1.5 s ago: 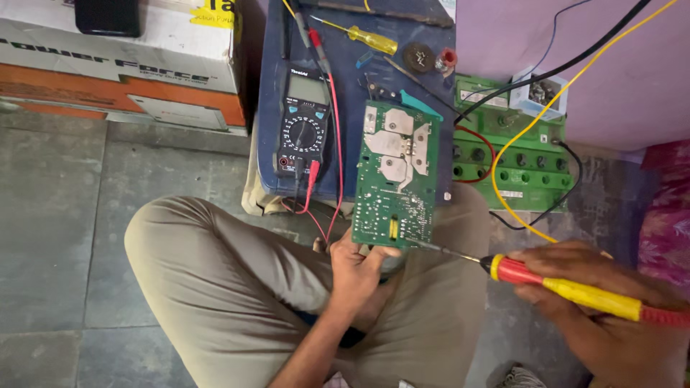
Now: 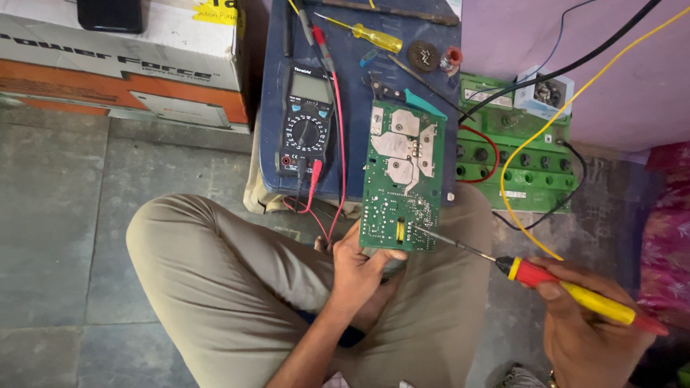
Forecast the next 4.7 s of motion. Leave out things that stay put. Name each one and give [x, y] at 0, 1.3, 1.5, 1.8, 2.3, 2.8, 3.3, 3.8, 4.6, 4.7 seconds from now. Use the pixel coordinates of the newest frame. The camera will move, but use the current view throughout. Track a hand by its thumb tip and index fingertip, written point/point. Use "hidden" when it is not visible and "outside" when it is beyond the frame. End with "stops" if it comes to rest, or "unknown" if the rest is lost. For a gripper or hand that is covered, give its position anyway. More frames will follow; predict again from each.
red and yellow soldering iron: [542, 279] [517, 305] [504, 315] [493, 317] [490, 318] [491, 315] [499, 312] [499, 309] [502, 301] [505, 285]
right hand: [546, 283]/[554, 279] [508, 308]/[524, 298] [490, 320]/[513, 300] [477, 320]/[503, 302] [476, 324]/[503, 302] [485, 325]/[502, 306] [500, 334]/[504, 300] [485, 318]/[509, 292] [495, 315]/[498, 281] [493, 294]/[509, 279]

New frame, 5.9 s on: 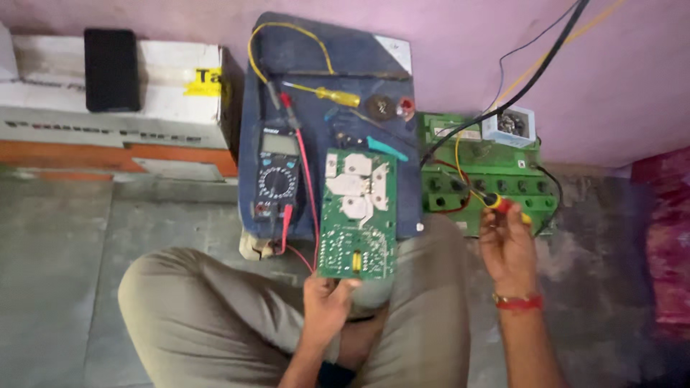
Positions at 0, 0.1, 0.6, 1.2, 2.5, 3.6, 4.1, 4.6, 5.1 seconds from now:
green circuit board: [358, 214] [356, 214] [356, 222] [360, 219] [477, 213] [510, 199] [511, 217] [478, 226] [458, 246]
red and yellow soldering iron: [505, 206] [493, 199] [471, 205] [494, 214] [512, 172] [518, 179] [516, 194] [498, 213] [480, 232]
left hand: [356, 280]/[355, 279] [351, 280]/[348, 282] [336, 286]/[334, 288] [351, 293]/[348, 282] [425, 255]/[403, 232] [438, 231]/[418, 226] [435, 248]/[416, 231] [413, 274]/[392, 246] [398, 301]/[379, 269]
right hand: [517, 205]/[508, 201] [512, 199]/[499, 197] [483, 201]/[471, 201] [513, 219]/[501, 214] [548, 184]/[527, 169] [548, 194]/[530, 178] [551, 207]/[529, 191] [538, 222]/[510, 208] [518, 238]/[494, 223]

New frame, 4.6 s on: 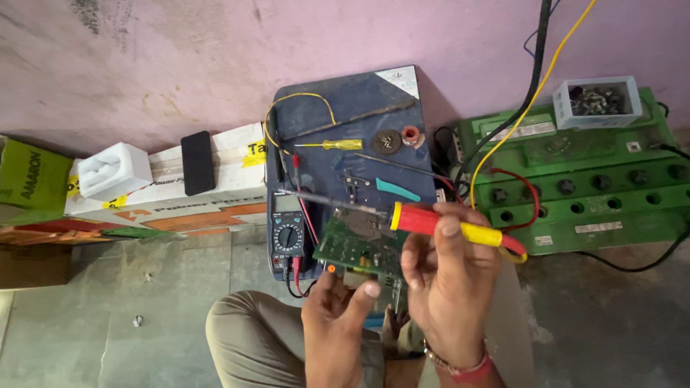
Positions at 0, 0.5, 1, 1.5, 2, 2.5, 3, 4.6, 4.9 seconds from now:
green circuit board: [360, 246] [358, 265] [359, 265] [371, 254] [380, 243] [393, 238] stops
red and yellow soldering iron: [418, 220] [404, 242] [406, 242] [427, 234] [452, 234] [466, 221] [467, 224] [432, 222] [420, 217]
black smartphone: [197, 163] [197, 163] [197, 163] [197, 163] [197, 163] [197, 163] [204, 152] [205, 136] [199, 159]
left hand: [375, 286]/[363, 261] [370, 311]/[359, 283] [376, 312]/[361, 281] [388, 298]/[372, 274] [410, 282]/[393, 260] [326, 262]/[319, 245] [216, 171]/[185, 164] [226, 136]/[193, 141] [194, 179]/[168, 178]
right hand: [453, 222]/[440, 210] [436, 242]/[427, 228] [438, 240]/[428, 227] [460, 239]/[455, 224] [444, 247]/[470, 235] [460, 230]/[488, 219] [457, 237]/[489, 226] [426, 235]/[449, 225] [411, 230]/[435, 219]

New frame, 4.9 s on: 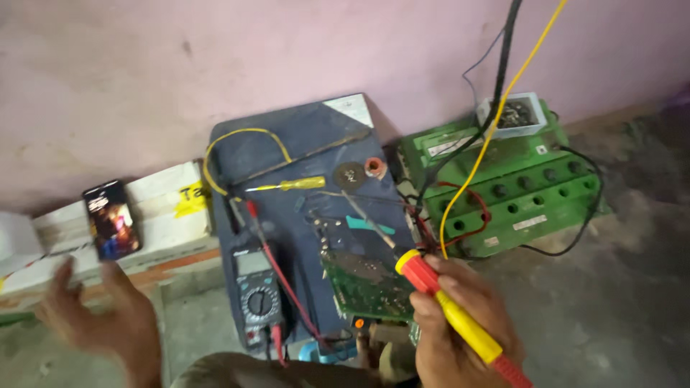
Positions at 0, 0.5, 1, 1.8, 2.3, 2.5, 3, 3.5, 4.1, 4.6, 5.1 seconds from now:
green circuit board: [369, 289] [369, 289] [364, 293] [339, 308] [347, 282] [344, 279] [341, 282] [337, 291] [335, 284] [338, 280] [342, 283]
red and yellow soldering iron: [427, 281] [436, 293] [447, 303] [545, 272] [601, 270] [622, 281] outside outside outside outside [677, 361]
left hand: [104, 266]/[62, 273] [360, 370]/[333, 338] [398, 344]/[374, 330] [342, 383]/[341, 362] [355, 366]/[350, 336] [354, 362]/[351, 334] [353, 366]/[355, 339] [350, 368]/[355, 345] [349, 356]/[354, 340] [351, 353]/[358, 337] [360, 359]/[360, 339]
right hand: [419, 298]/[445, 281] [425, 300]/[458, 285] [434, 312]/[470, 294] [573, 279]/[575, 265] [648, 277]/[632, 263] [681, 291]/[648, 278] outside outside outside outside outside

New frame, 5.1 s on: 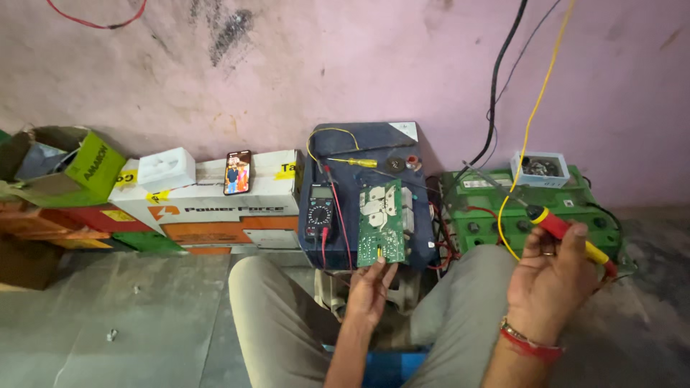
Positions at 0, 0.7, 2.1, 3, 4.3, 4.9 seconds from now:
green circuit board: [381, 222] [384, 219] [393, 212] stops
red and yellow soldering iron: [554, 224] [577, 250] [478, 255] [460, 253] [453, 251] [445, 251]
left hand: [381, 259]/[383, 252] [380, 254]/[379, 247] [389, 253]/[384, 235] stops
right hand: [585, 229]/[572, 224] [584, 277]/[565, 270] [480, 255]/[490, 250] [456, 255]/[473, 252] [449, 253]/[466, 251] [443, 254]/[456, 249]

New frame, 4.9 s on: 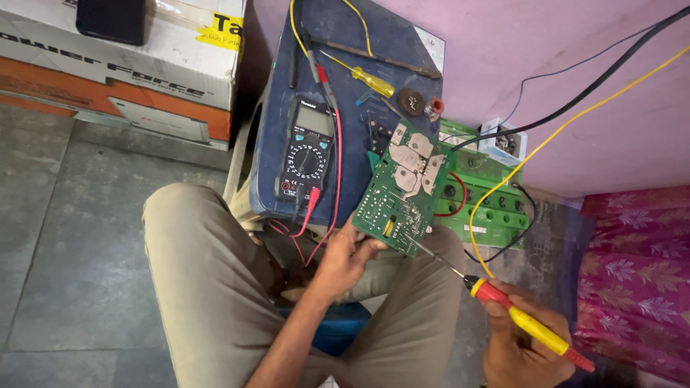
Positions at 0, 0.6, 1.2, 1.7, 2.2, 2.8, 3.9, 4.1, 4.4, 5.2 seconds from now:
red and yellow soldering iron: [495, 299] [493, 300] [505, 291] [500, 276] [502, 273] [501, 277] [452, 271] [432, 254] [423, 254] [411, 273]
thin metal file: [410, 122] [410, 122] [410, 122] [410, 122] [410, 122] [410, 122] [410, 122] [410, 122] [410, 122] [486, 202]
left hand: [384, 241]/[383, 214] [383, 239]/[382, 213] [383, 240]/[382, 212] [386, 243]/[383, 214] [383, 240]/[379, 225] [378, 248]/[372, 248] [471, 291]/[471, 275] [439, 268]/[444, 249] [425, 264]/[434, 260] [433, 275]/[415, 268]
right hand: [493, 303]/[513, 304] [489, 307]/[517, 306] [513, 291]/[515, 295] [524, 279]/[511, 278] [527, 276]/[507, 271] [526, 287]/[508, 274] [462, 312]/[442, 286] [483, 329]/[468, 312] [464, 177]/[474, 159] [487, 237]/[482, 228]

